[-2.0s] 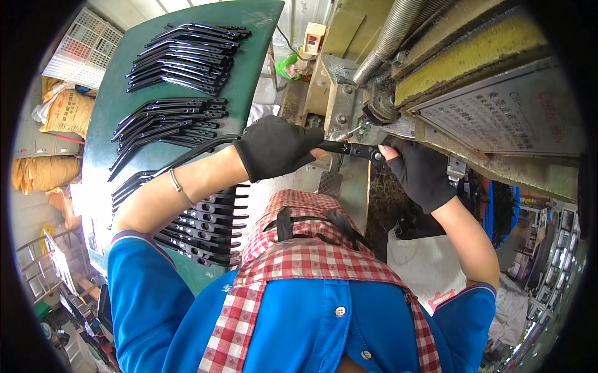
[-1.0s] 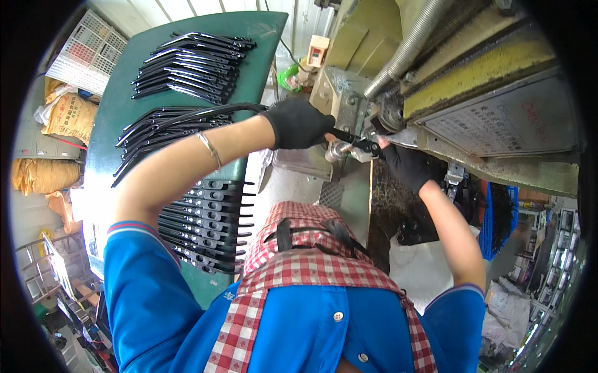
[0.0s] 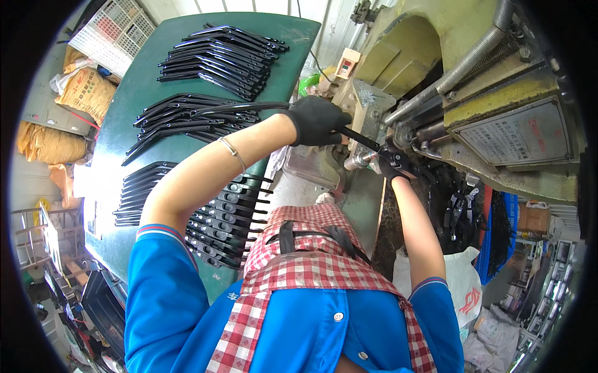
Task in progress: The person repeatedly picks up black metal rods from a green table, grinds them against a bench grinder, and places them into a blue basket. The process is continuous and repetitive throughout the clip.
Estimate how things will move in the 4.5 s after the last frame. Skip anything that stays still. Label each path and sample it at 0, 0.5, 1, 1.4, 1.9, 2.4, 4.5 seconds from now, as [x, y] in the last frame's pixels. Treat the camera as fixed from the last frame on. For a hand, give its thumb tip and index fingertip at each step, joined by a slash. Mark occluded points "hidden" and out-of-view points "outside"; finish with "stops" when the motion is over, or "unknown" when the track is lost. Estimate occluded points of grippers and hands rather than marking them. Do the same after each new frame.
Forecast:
black bent metal rod: [313, 118] [242, 154] [172, 226] hidden hidden hidden hidden
black bent metal rod: [173, 130] [173, 130] [173, 130] [173, 130] [173, 130] [188, 138] [294, 122]
black metal hinge bracket: [397, 159] [334, 172] hidden hidden hidden hidden hidden
left hand: [340, 141]/[340, 126] [261, 162]/[265, 159] [173, 212]/[171, 209] [199, 156]/[196, 149] [193, 135]/[193, 124] [201, 148]/[204, 139] [236, 128]/[220, 124]
right hand: [377, 150]/[384, 144] [379, 151]/[387, 151] [381, 153]/[385, 153] [384, 149]/[386, 149] [396, 147]/[391, 147] [381, 146]/[381, 147] [386, 204]/[398, 198]

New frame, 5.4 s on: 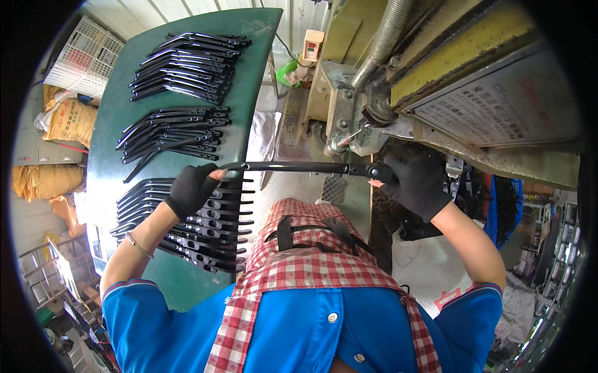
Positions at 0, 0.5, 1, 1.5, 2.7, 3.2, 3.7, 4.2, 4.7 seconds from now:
black bent metal rod: [262, 166] [262, 126] [264, 121] [257, 113] [175, 194] [167, 213] hidden hidden hidden
black bent metal rod: hidden hidden hidden hidden [159, 148] [159, 148] [170, 144] [180, 137] [255, 160]
black metal hinge bracket: [381, 173] [385, 140] [385, 141] [380, 139] [242, 187] hidden hidden hidden hidden
left hand: [223, 170]/[216, 174] [226, 133]/[216, 141] [224, 126]/[213, 134] [266, 123]/[263, 108] [197, 192]/[202, 183] [171, 198]/[167, 190] [179, 145]/[179, 137] [186, 143]/[197, 129] [291, 171]/[274, 159]
right hand: [374, 187]/[386, 167] [380, 151]/[386, 130] [378, 154]/[385, 130] [372, 149]/[384, 135] [365, 134]/[371, 134] [375, 124]/[377, 125] [365, 129]/[362, 127] [449, 187]/[457, 187] [377, 189]/[385, 175]

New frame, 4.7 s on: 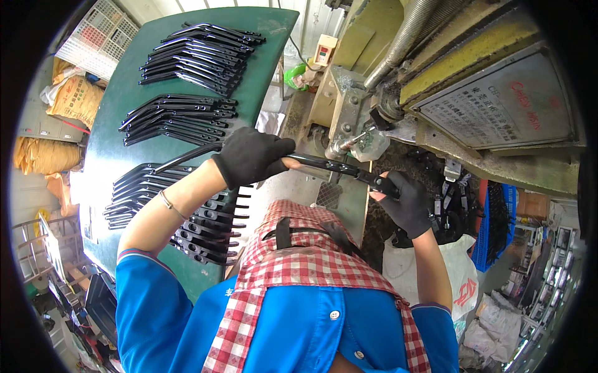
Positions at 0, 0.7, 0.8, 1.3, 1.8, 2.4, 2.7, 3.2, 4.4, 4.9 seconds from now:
black bent metal rod: [262, 151] [266, 140] [273, 129] [291, 104] [291, 103] [287, 110] [276, 128] [156, 211] hidden hidden
black bent metal rod: hidden hidden hidden hidden hidden hidden hidden [168, 132] [179, 133] [268, 149]
black metal hinge bracket: [384, 186] [376, 171] [382, 164] [387, 147] [382, 144] [380, 148] [381, 138] hidden hidden hidden
left hand: [293, 167]/[278, 154] [305, 160]/[287, 147] [313, 150]/[292, 138] [328, 127]/[313, 115] [324, 124]/[314, 113] [319, 135]/[318, 118] [319, 141]/[332, 128] [166, 204]/[168, 199] [188, 137]/[193, 129] [301, 161]/[296, 149]
right hand: [375, 193]/[384, 180] [366, 182]/[380, 160] [371, 174]/[384, 152] [378, 157]/[390, 134] [373, 154]/[387, 134] [359, 166]/[361, 164] [362, 139]/[368, 136] [368, 141]/[373, 143] [432, 205]/[440, 210] [382, 185]/[391, 173]

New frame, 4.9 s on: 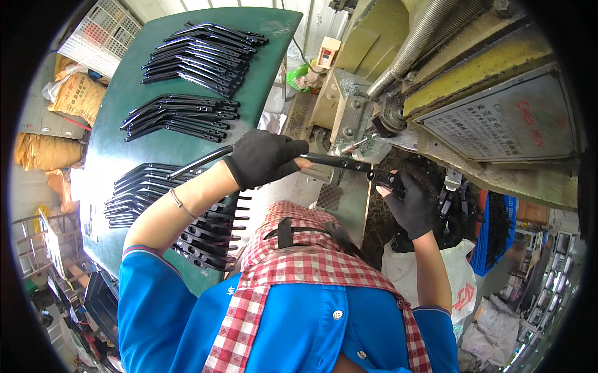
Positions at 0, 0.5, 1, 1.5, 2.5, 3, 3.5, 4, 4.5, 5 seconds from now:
black bent metal rod: [269, 153] [262, 149] [271, 156] [286, 120] [299, 104] [289, 114] [283, 123] [177, 171] [157, 198] hidden
black metal hinge bracket: [389, 181] [377, 180] [379, 171] [384, 147] [383, 153] [380, 154] [352, 132] [250, 178] hidden hidden
left hand: [302, 165]/[297, 152] [298, 169]/[285, 156] [305, 168]/[295, 159] [319, 136]/[313, 125] [329, 128]/[320, 115] [317, 135]/[308, 122] [308, 134]/[317, 122] [192, 172]/[192, 171] [169, 193]/[170, 189] [188, 145]/[191, 132]
right hand: [383, 189]/[392, 178] [366, 189]/[378, 182] [371, 181]/[382, 165] [379, 160]/[392, 142] [368, 166]/[385, 152] [364, 193]/[368, 192] [357, 136]/[361, 129] [355, 134]/[356, 135] [372, 139]/[371, 137] [365, 139]/[361, 139]

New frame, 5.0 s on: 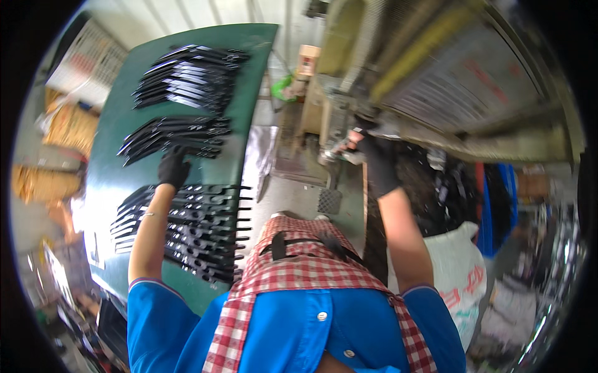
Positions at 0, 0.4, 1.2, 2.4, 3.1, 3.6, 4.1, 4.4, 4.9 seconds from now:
black bent metal rod: [171, 150] [176, 156] [253, 158] [272, 134] [281, 118] [277, 120] [248, 140] [169, 173] hidden
black metal hinge bracket: hidden hidden [384, 181] [371, 146] [366, 145] [364, 147] [349, 147] [218, 175] hidden
left hand: [186, 163]/[187, 151] [183, 166]/[189, 154] [271, 166]/[280, 150] [310, 147]/[302, 137] [313, 136]/[307, 126] [306, 137]/[302, 128] [278, 148]/[286, 139] [187, 172]/[188, 167] [186, 155]/[191, 142]
right hand: [354, 137]/[350, 138] [418, 202]/[424, 198] [386, 191]/[391, 172] [366, 159]/[373, 139] [359, 159]/[370, 141] [353, 147]/[360, 142] [359, 143]/[363, 140] [370, 132]/[372, 128] [352, 139]/[357, 130]

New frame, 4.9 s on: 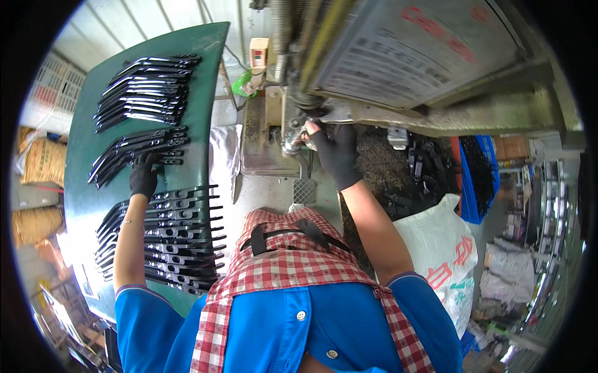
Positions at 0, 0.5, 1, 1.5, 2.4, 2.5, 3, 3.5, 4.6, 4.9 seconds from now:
black bent metal rod: [142, 161] [140, 164] [168, 151] [238, 168] [212, 166] [215, 168] [221, 161] [229, 145] [234, 118] [231, 122]
black metal hinge bracket: hidden hidden hidden [366, 155] [338, 161] [342, 167] [339, 159] [342, 139] [334, 134] [331, 135]
left hand: [152, 172]/[154, 158] [153, 169]/[154, 162] [188, 151]/[195, 139] [280, 172]/[272, 161] [247, 173]/[236, 163] [249, 175]/[238, 165] [255, 171]/[245, 160] [264, 152]/[251, 142] [260, 128]/[262, 119] [257, 130]/[257, 124]
right hand: [310, 129]/[315, 118] [413, 159]/[414, 157] [417, 164]/[422, 164] [386, 166]/[381, 150] [353, 186]/[364, 172] [342, 171]/[353, 147] [331, 172]/[344, 151] [336, 154]/[342, 132] [410, 162]/[411, 161] [388, 174]/[393, 173]

